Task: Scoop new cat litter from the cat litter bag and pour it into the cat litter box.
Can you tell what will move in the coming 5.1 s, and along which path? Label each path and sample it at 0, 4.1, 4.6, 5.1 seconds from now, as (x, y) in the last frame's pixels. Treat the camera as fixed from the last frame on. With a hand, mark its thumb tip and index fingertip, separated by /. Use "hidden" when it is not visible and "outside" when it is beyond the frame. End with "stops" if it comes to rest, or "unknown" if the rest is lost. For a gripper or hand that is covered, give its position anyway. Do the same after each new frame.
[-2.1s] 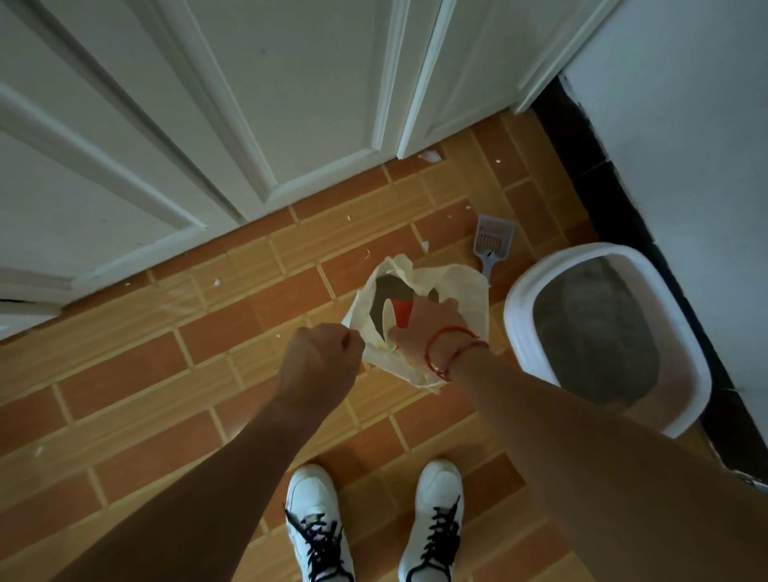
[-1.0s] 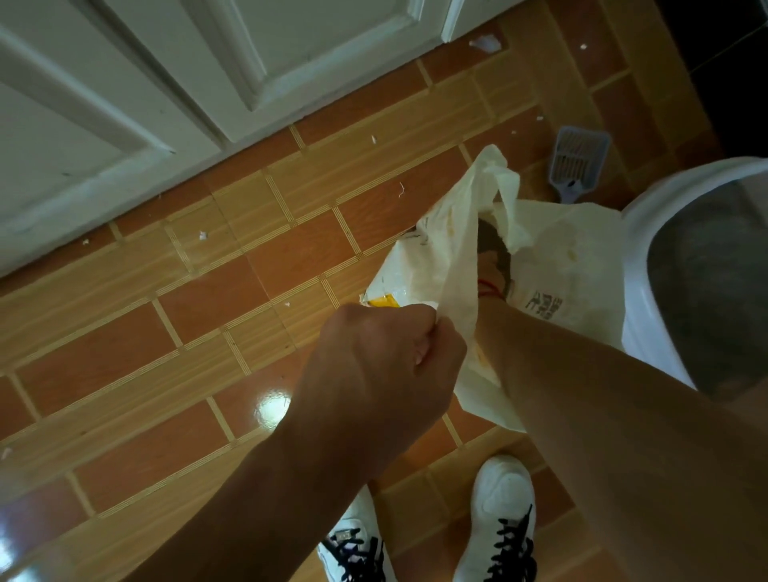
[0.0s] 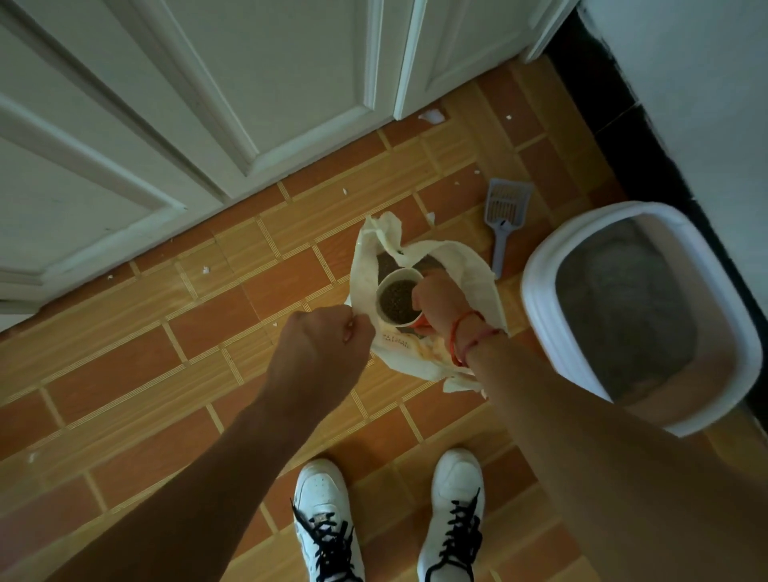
red paper cup: (402, 301) (743, 388) (708, 387) (669, 355)
right hand: (418, 292)/(413, 283) (713, 384)/(756, 382) (669, 391)/(723, 376) (663, 347)/(675, 348)

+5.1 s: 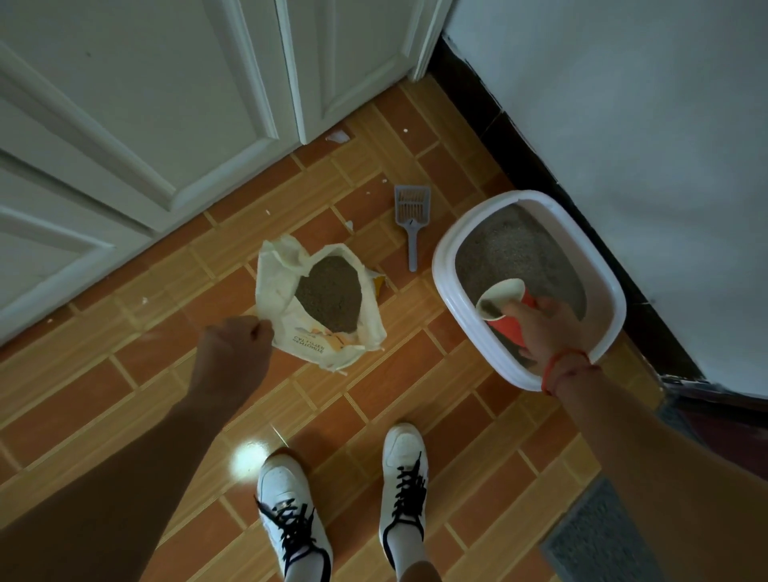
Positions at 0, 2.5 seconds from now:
red paper cup: (508, 310) (326, 275)
white and yellow cat litter bag: (319, 304) (286, 297)
right hand: (499, 304)/(515, 304) (315, 281)/(329, 278)

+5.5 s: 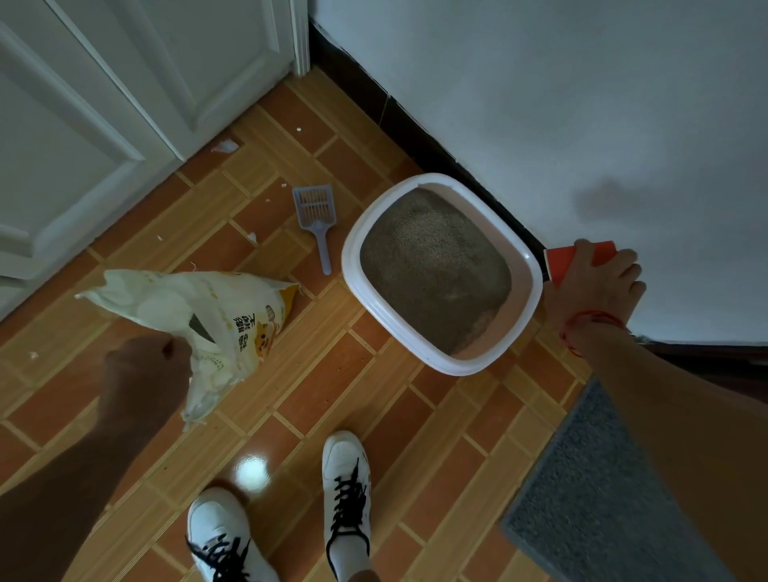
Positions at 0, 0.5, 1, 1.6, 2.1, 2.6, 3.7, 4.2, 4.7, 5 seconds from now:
red paper cup: (578, 260) (493, 249) (255, 239) (127, 332) (176, 320) (177, 325) (185, 326) stops
white and yellow cat litter bag: hidden (204, 324) (228, 328) (218, 331) (221, 328) (224, 330) (224, 330) (172, 343) (112, 359) (11, 392)
right hand: (554, 284)/(587, 252) (466, 265)/(504, 230) (246, 254)/(267, 212) (100, 336)/(134, 310) (153, 330)/(193, 290) (159, 324)/(187, 293) (226, 290)/(236, 301) unknown

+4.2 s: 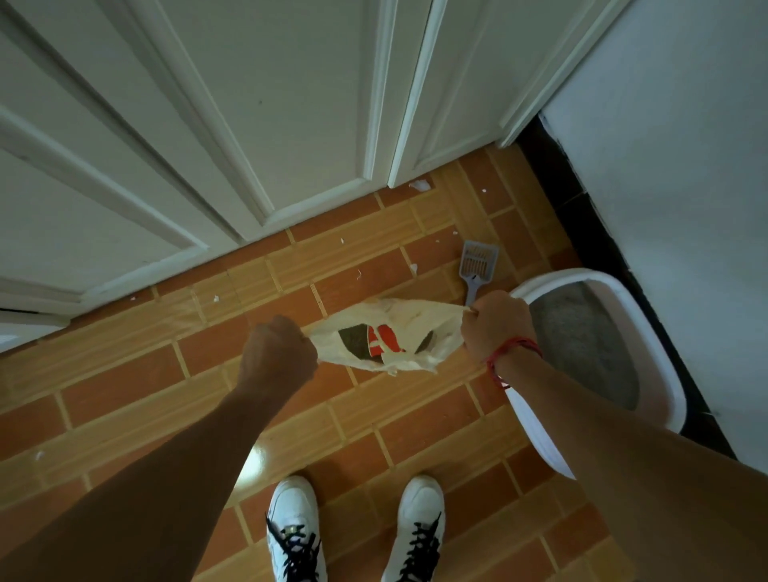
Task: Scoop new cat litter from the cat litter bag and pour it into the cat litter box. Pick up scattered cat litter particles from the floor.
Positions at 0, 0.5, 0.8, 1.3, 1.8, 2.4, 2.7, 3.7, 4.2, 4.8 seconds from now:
white and yellow cat litter bag: (357, 342) (324, 336) (261, 331) (216, 316) (211, 293) (189, 280) stops

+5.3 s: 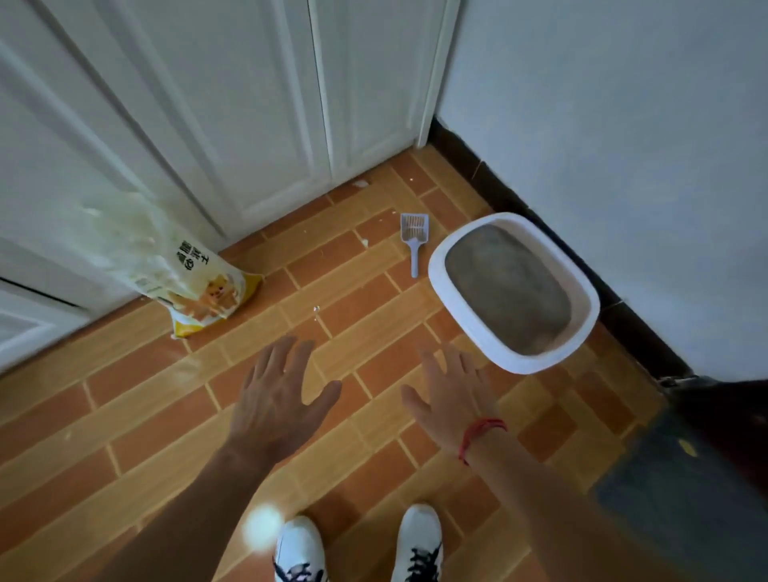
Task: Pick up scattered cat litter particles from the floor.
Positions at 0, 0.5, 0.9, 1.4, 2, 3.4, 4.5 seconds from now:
left hand: (339, 384)/(315, 348) (348, 376)/(336, 352) (353, 373)/(346, 351) (330, 361)/(353, 359) (357, 376)/(377, 377) (351, 376)/(371, 377) (318, 381)/(338, 380)
right hand: (405, 381)/(420, 339) (391, 369)/(398, 350) (399, 369)/(402, 351) (411, 384)/(414, 388) (429, 426)/(431, 423) (422, 423)/(423, 424) (334, 399)/(334, 402)

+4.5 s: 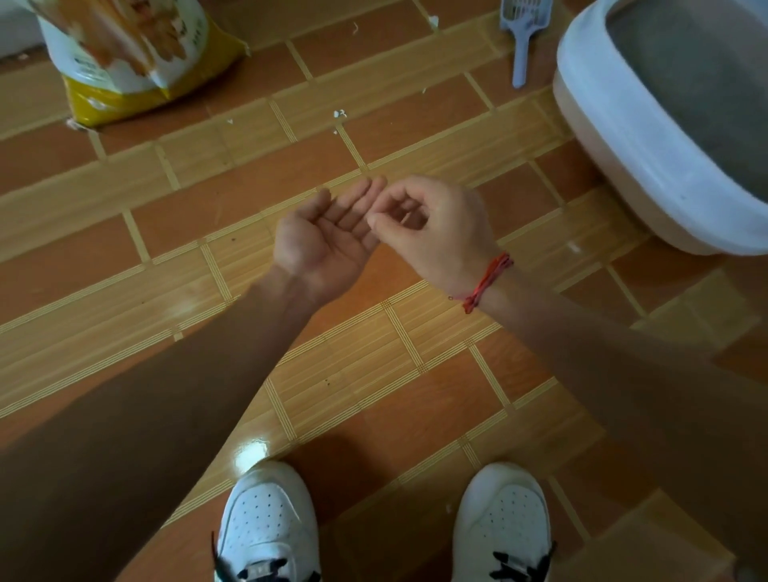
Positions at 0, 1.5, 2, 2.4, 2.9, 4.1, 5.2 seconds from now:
left hand: (336, 198)/(382, 190) (268, 212)/(302, 193) (352, 212)/(376, 208) (256, 201)/(282, 183) (223, 221)/(247, 197) (189, 228)/(206, 200) (134, 248)/(148, 219)
right hand: (373, 216)/(374, 220) (336, 315)/(344, 325) (353, 228)/(354, 216) (329, 190)/(326, 193) (309, 211)/(312, 213) (298, 204)/(297, 206) (224, 204)/(224, 211)

